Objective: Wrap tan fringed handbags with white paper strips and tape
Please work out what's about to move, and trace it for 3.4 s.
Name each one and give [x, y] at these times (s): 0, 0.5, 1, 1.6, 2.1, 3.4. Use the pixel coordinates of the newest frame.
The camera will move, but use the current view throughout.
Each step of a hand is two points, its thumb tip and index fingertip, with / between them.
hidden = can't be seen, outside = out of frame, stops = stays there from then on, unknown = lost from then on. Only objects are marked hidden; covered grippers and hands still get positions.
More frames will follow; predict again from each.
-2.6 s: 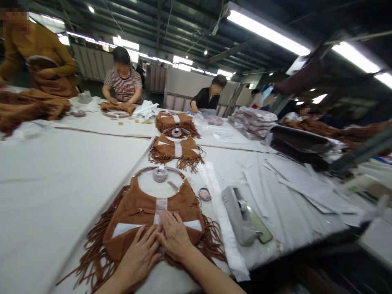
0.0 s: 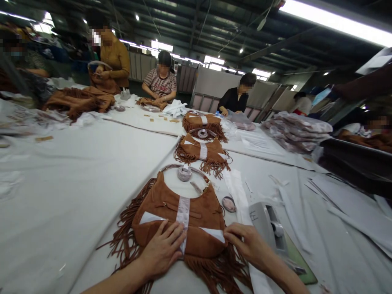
small piece of clear tape: [225, 234] [183, 212] [181, 211] [181, 211] [180, 210] [181, 206]
right hand: [225, 233]/[224, 241] [185, 215]/[183, 216] [184, 212]/[183, 211] [181, 217]/[184, 210] [180, 218]/[185, 209] [185, 210]/[179, 200]

